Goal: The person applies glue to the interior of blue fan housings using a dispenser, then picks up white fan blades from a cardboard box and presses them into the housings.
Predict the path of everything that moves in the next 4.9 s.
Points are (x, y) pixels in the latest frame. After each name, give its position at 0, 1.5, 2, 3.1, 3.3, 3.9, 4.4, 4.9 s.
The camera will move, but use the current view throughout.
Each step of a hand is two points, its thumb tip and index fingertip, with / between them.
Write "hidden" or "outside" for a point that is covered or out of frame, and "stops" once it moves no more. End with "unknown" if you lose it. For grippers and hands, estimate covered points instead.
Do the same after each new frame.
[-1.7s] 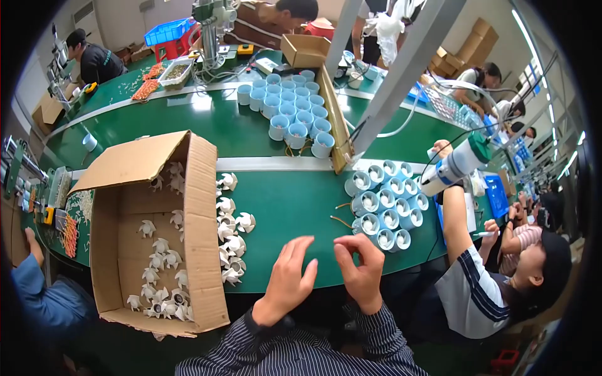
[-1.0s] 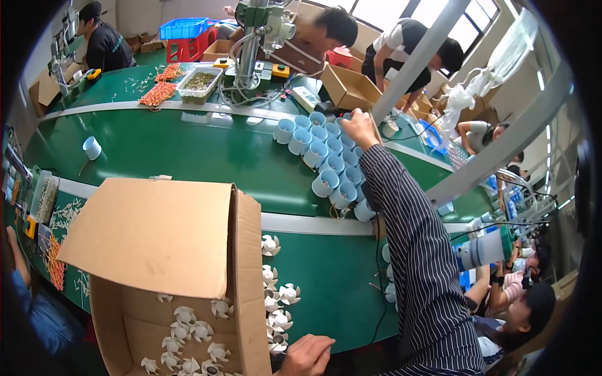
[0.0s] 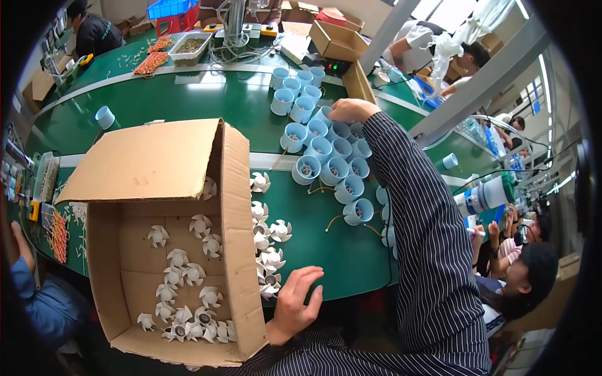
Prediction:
large bunch of blue fan housings: (335, 158) (332, 230) stops
small bunch of blue fan housings: (297, 89) (336, 100) (344, 126) (351, 188) (354, 190) (348, 188) (361, 200) (361, 200)
left hand: (320, 288)/(321, 273) (329, 294)/(318, 264) (329, 295)/(321, 265) (326, 282)/(311, 252) (329, 283)/(314, 252) (332, 282)/(312, 251) (332, 282)/(315, 251) (322, 289)/(314, 264)
right hand: (331, 118)/(331, 115) (319, 76)/(333, 68) (319, 100)/(326, 94) (331, 166)/(339, 167) (335, 174)/(345, 173) (314, 148)/(320, 153) (322, 152)/(325, 150) (494, 216)/(494, 204)

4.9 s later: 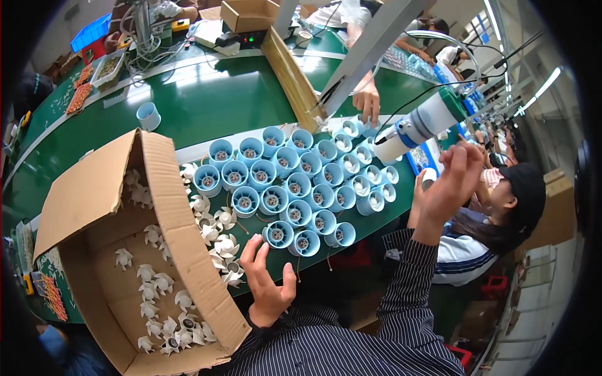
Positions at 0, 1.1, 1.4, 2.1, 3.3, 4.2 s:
white glue dispenser with green cap: (420, 125) (419, 162) (416, 165) (413, 178) (393, 190) (393, 192)
left hand: (287, 265)/(267, 242) (336, 271)/(344, 263) (347, 274)/(347, 260) (338, 272)/(341, 258) (306, 280)/(297, 289) (304, 280)/(296, 288)
right hand: (451, 145)/(449, 132) (412, 191)/(393, 148) (404, 185)/(392, 147) (400, 199)/(388, 162) (395, 203)/(387, 169) (390, 204)/(384, 167)

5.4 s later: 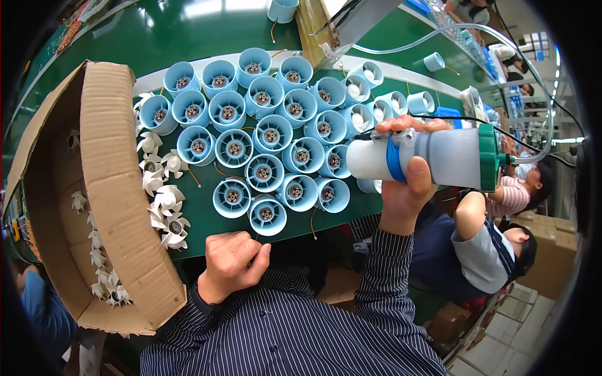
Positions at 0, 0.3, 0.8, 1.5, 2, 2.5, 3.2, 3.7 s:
white glue dispenser with green cap: (425, 158) (428, 157) (419, 114) (413, 111) (431, 85) (406, 65) (410, 64) (376, 24)
right hand: (413, 165)/(427, 118) (420, 165)/(430, 118) (403, 114)/(415, 76) (395, 107)/(410, 74) (413, 75)/(426, 47) (383, 51)/(397, 39) (385, 51)/(401, 38) (335, 22)/outside

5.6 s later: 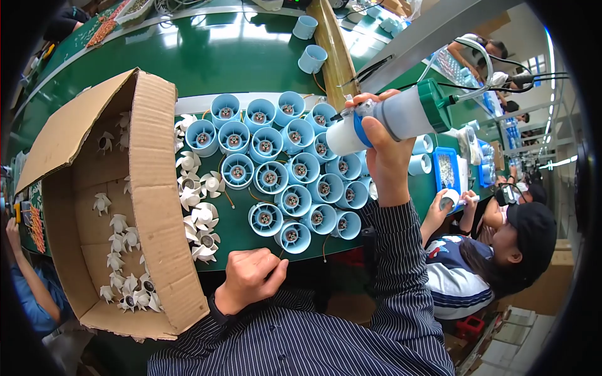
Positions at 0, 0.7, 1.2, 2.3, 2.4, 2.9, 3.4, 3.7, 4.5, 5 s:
white glue dispenser with green cap: (390, 118) (398, 168) (399, 170) (395, 204) (398, 210) (365, 232) (365, 231) (374, 237) (331, 207) (374, 200)
right hand: (364, 121)/(379, 94) (373, 178)/(390, 140) (375, 178)/(392, 142) (376, 222)/(393, 176) (380, 229)/(397, 179) (347, 259)/(369, 200) (351, 251)/(373, 196) (366, 265)/(387, 202) (318, 237)/(332, 170) (363, 219)/(383, 156)

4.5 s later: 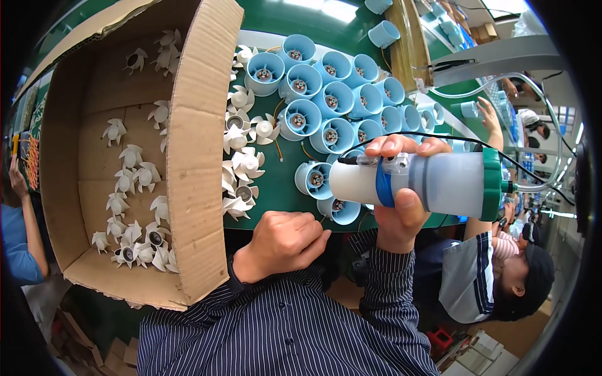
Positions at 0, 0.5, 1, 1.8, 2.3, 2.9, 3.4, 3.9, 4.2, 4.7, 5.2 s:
white glue dispenser with green cap: (418, 181) (452, 185) (442, 172) (462, 138) (449, 131) (464, 89) (442, 83) (456, 88) (462, 59) (431, 46) (436, 49)
right hand: (401, 210)/(421, 145) (446, 201)/(462, 147) (426, 180)/(445, 136) (449, 136)/(462, 105) (430, 126)/(446, 100) (444, 74)/(458, 57) (421, 71)/(437, 59) (438, 71)/(451, 59) (442, 41)/(453, 34) (404, 32)/(419, 24) (410, 33)/(426, 24)

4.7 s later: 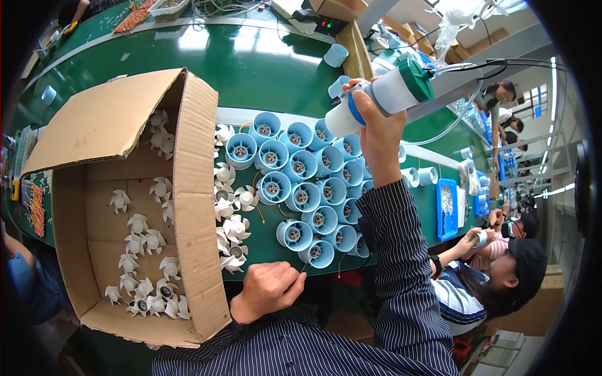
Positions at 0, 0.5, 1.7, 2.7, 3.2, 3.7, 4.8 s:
white glue dispenser with green cap: (379, 99) (382, 101) (356, 97) (364, 125) (385, 133) (371, 164) (366, 215)
right hand: (353, 93)/(367, 79) (357, 93)/(373, 79) (326, 93)/(343, 76) (338, 129)/(352, 102) (360, 134)/(373, 105) (346, 174)/(360, 138) (345, 238)/(359, 184)

